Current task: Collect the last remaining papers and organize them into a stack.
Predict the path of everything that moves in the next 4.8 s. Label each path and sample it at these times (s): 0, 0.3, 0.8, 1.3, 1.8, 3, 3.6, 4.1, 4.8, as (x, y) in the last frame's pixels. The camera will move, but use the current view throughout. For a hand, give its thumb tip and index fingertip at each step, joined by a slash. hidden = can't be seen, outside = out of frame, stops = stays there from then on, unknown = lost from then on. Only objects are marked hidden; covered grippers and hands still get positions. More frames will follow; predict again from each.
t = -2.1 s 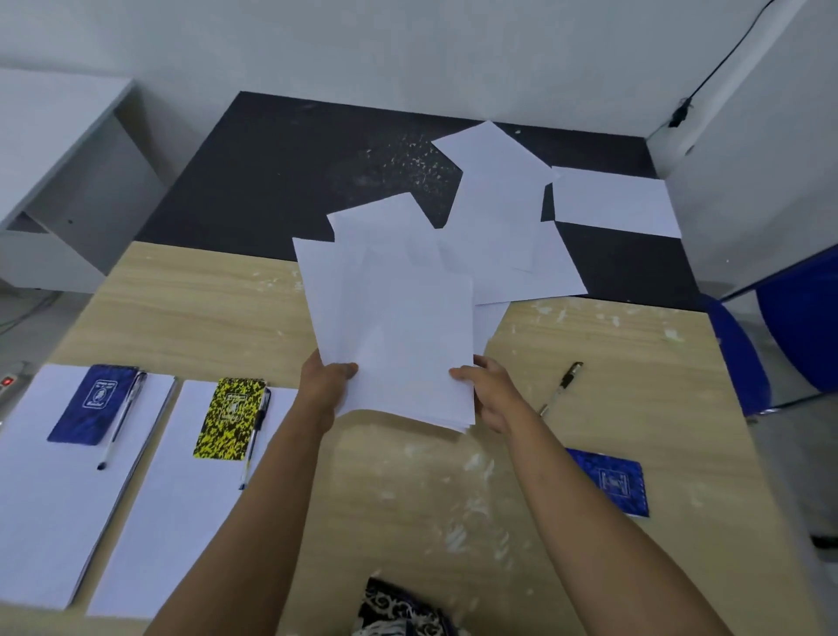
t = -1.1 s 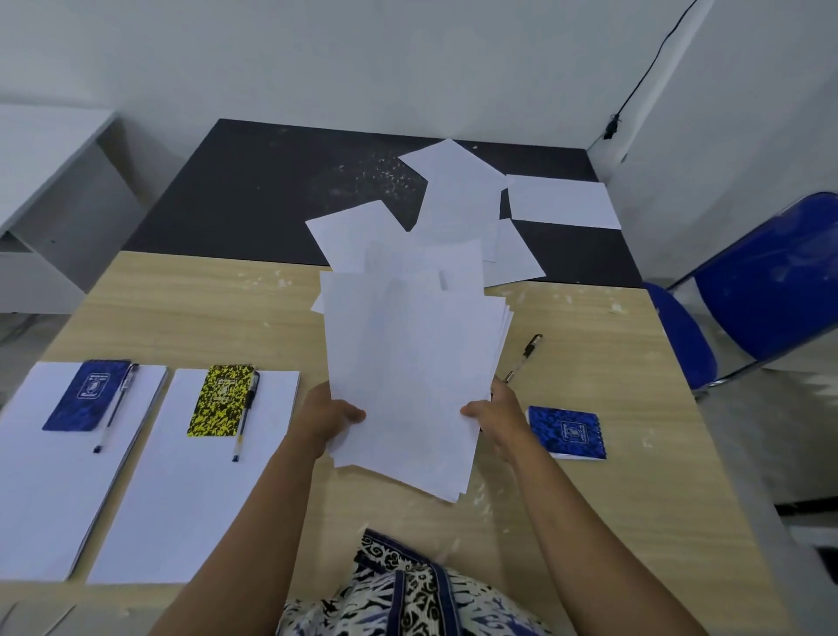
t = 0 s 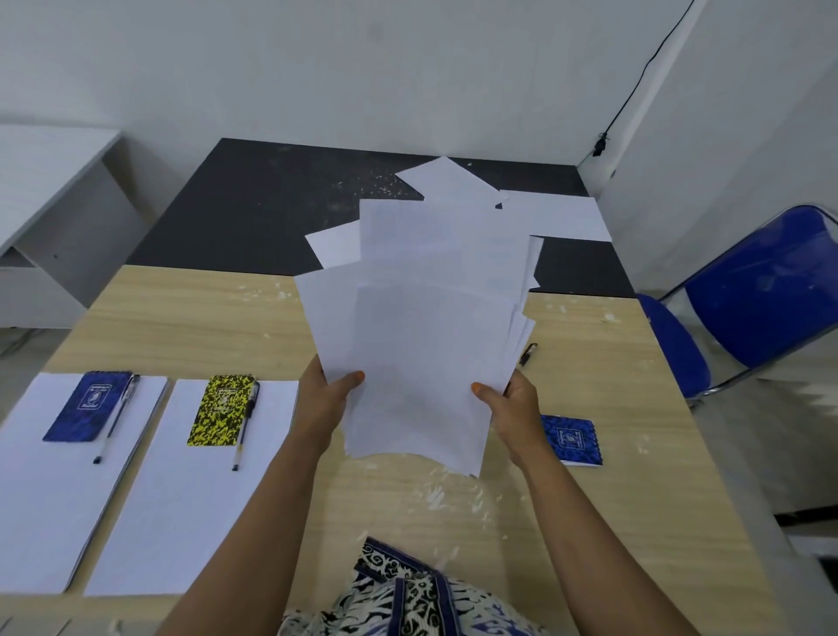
stack of white paper: (422, 354) (424, 353) (421, 365) (420, 374) (421, 374) (410, 382) (379, 390) (389, 373) (389, 373)
white paper sheet: (507, 271) (507, 271) (507, 271) (507, 271) (507, 271) (507, 271) (507, 271) (507, 271) (463, 205)
left hand: (364, 376)/(354, 353) (365, 376)/(359, 359) (364, 357)/(360, 342) (355, 363)/(359, 347) (356, 366)/(368, 353) (359, 384)/(357, 369) (339, 397)/(334, 383) (389, 392)/(365, 351) (390, 394)/(363, 349)
right hand: (476, 385)/(478, 366) (475, 380)/(478, 363) (473, 372)/(478, 360) (482, 375)/(479, 358) (486, 380)/(482, 362) (462, 386)/(463, 377) (445, 387)/(446, 379) (427, 341)/(434, 329) (423, 310)/(441, 298)

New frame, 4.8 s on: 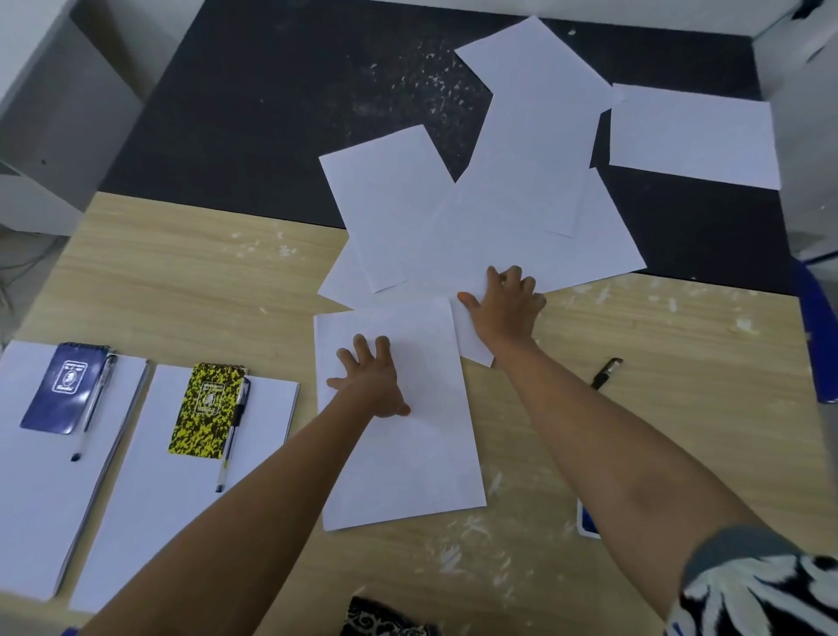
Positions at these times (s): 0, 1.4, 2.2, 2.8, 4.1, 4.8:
white paper sheet: (390, 203) (390, 203) (397, 190) (404, 182) (402, 172) (375, 177)
white paper sheet: (532, 164) (532, 164) (521, 169) (495, 185) (480, 197) (471, 185)
white paper sheet: (566, 241) (521, 259) (528, 238) (547, 223) (546, 214) hidden
left hand: (410, 410)/(381, 342) (399, 342)/(380, 312) (392, 236)/(351, 231) (377, 236)/(375, 221) (411, 234)/(394, 219) (404, 241)/(396, 235)
right hand: (467, 292)/(496, 274) (465, 364)/(467, 376) (478, 253)/(513, 220) (484, 253)/(510, 238) (474, 260)/(499, 239) (475, 245)/(463, 247)

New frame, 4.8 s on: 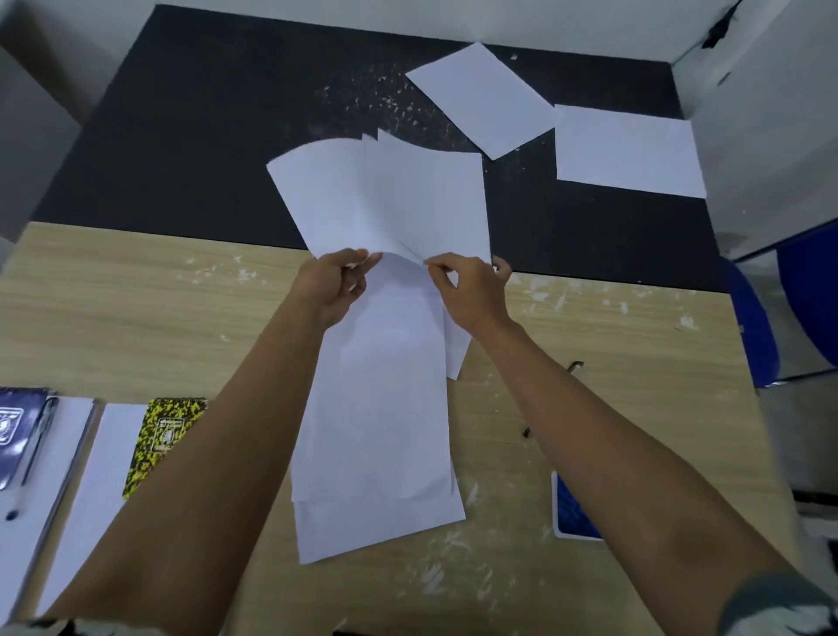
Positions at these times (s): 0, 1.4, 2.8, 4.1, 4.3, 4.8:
white paper sheet: (334, 199) (299, 432) (283, 402) stops
white paper sheet: (429, 203) (397, 454) (411, 417) hidden hidden hidden
white paper sheet: hidden (453, 262) (453, 262) (450, 339) (447, 396) (442, 440)
left hand: (367, 260)/(359, 255) (329, 564)/(320, 567) (373, 503)/(369, 400) (373, 498)/(363, 397) (373, 502)/(357, 399) (375, 502)/(359, 411)
right hand: (437, 261)/(426, 264) (412, 538)/(411, 503) (407, 484)/(415, 477) (410, 466)/(413, 430) (409, 498)/(408, 483) (403, 534)/(401, 489)

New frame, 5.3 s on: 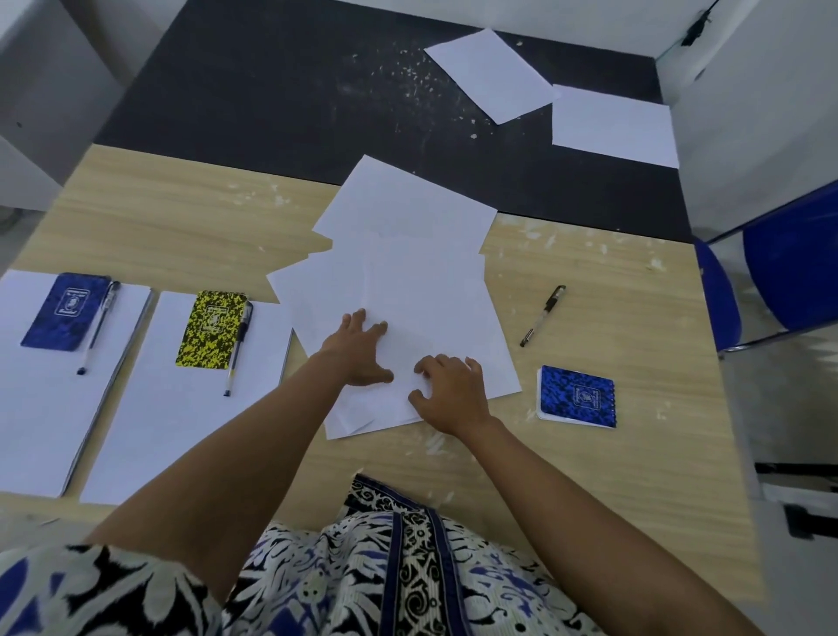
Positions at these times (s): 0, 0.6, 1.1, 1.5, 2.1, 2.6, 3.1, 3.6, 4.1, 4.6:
white paper sheet: (403, 218) (403, 218) (403, 218) (411, 211) (409, 207) (457, 159) (435, 297) (405, 322) hidden hidden
left hand: (392, 375)/(380, 319) (431, 334)/(398, 263) (430, 346)/(402, 277) (427, 349)/(392, 293) (429, 346)/(401, 279) (427, 343)/(402, 275) (359, 341)/(351, 312) (382, 378)/(360, 342) (362, 380)/(319, 351) (350, 360)/(336, 357)
right hand: (414, 389)/(418, 371) (448, 326)/(445, 317) (471, 257)/(478, 243) (470, 227)/(504, 205) (475, 225)/(481, 217) (509, 189)/(540, 156) (412, 342)/(406, 337) (415, 375)/(427, 352) (447, 389)/(485, 356) (449, 395)/(481, 361)

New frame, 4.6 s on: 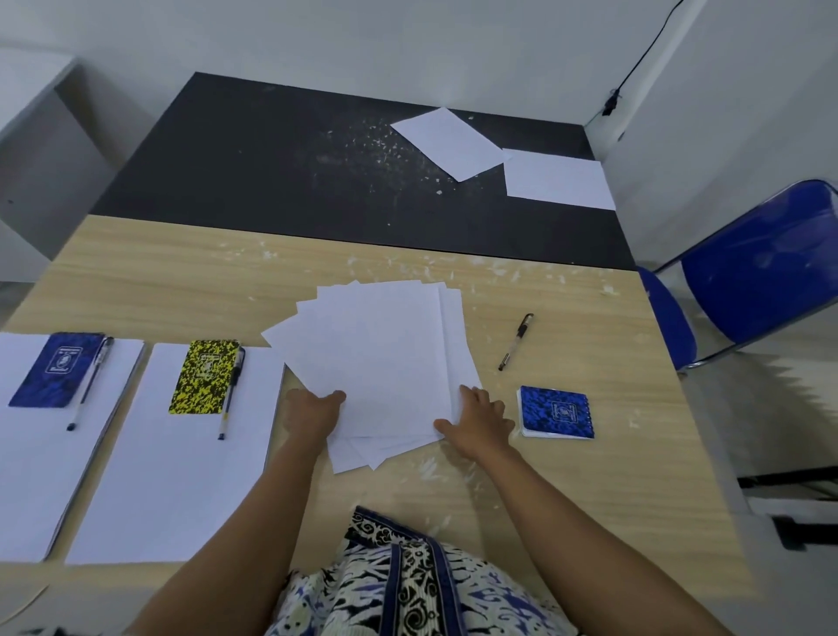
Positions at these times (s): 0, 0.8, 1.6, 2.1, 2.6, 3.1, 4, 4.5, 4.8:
stack of white paper: (380, 370) (382, 364) (397, 396) (397, 400) (398, 350) (405, 323) (411, 340) stops
left hand: (342, 393)/(327, 393) (340, 400)/(329, 376) (339, 437)/(337, 403) (348, 417)/(336, 399) (344, 390)/(342, 363) (346, 347)/(339, 325) (354, 324)/(362, 305) (341, 304)/(343, 283) (354, 314)/(348, 297)
right hand: (437, 419)/(464, 385) (436, 398)/(466, 380) (444, 423)/(448, 416) (448, 413)/(450, 401) (457, 381)/(453, 368) (466, 359)/(466, 347) (473, 354)/(467, 336) (482, 340)/(478, 320) (467, 343)/(466, 341)

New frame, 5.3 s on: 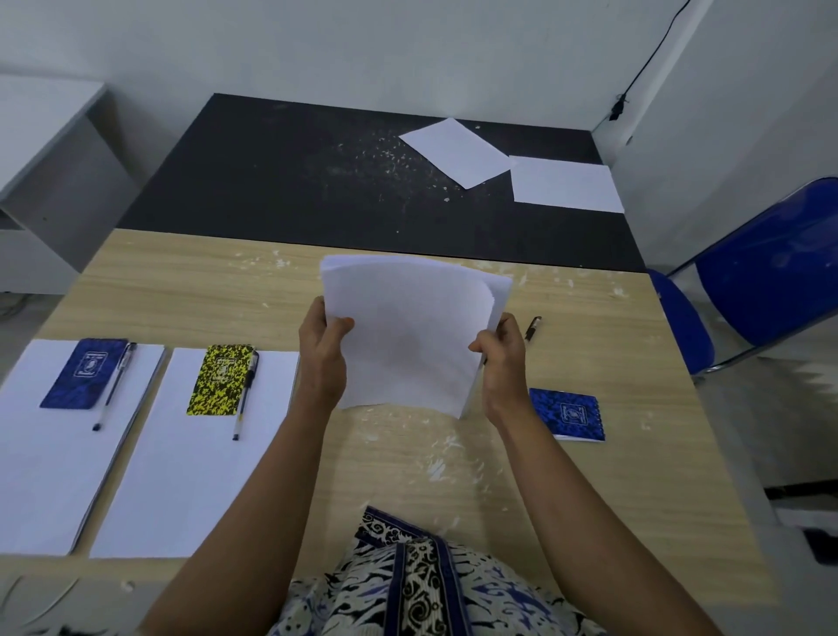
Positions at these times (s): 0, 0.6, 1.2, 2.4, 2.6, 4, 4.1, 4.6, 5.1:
stack of white paper: (411, 336) (410, 334) (408, 325) (406, 389) stops
white paper sheet: (457, 152) (457, 152) (457, 152) (457, 152) (457, 152) (459, 184) (461, 191) (470, 212) (443, 269)
white paper sheet: (564, 184) (564, 184) (564, 184) (564, 184) (564, 184) (546, 196) (543, 200) (541, 219) (516, 276)
left hand: (351, 320)/(356, 302) (368, 331)/(348, 308) (361, 337)/(355, 315) (416, 291)/(392, 270) (453, 267)/(444, 248) (465, 215)/(455, 210) (463, 219)/(455, 210) (460, 230)/(458, 229) (431, 299)/(429, 302)
right hand: (470, 344)/(478, 333) (460, 349)/(469, 325) (462, 348)/(460, 336) (496, 294)/(503, 291) (494, 269)/(503, 260) (501, 217)/(510, 215) (499, 225)/(504, 226) (507, 241)/(502, 254) (465, 321)/(465, 329)

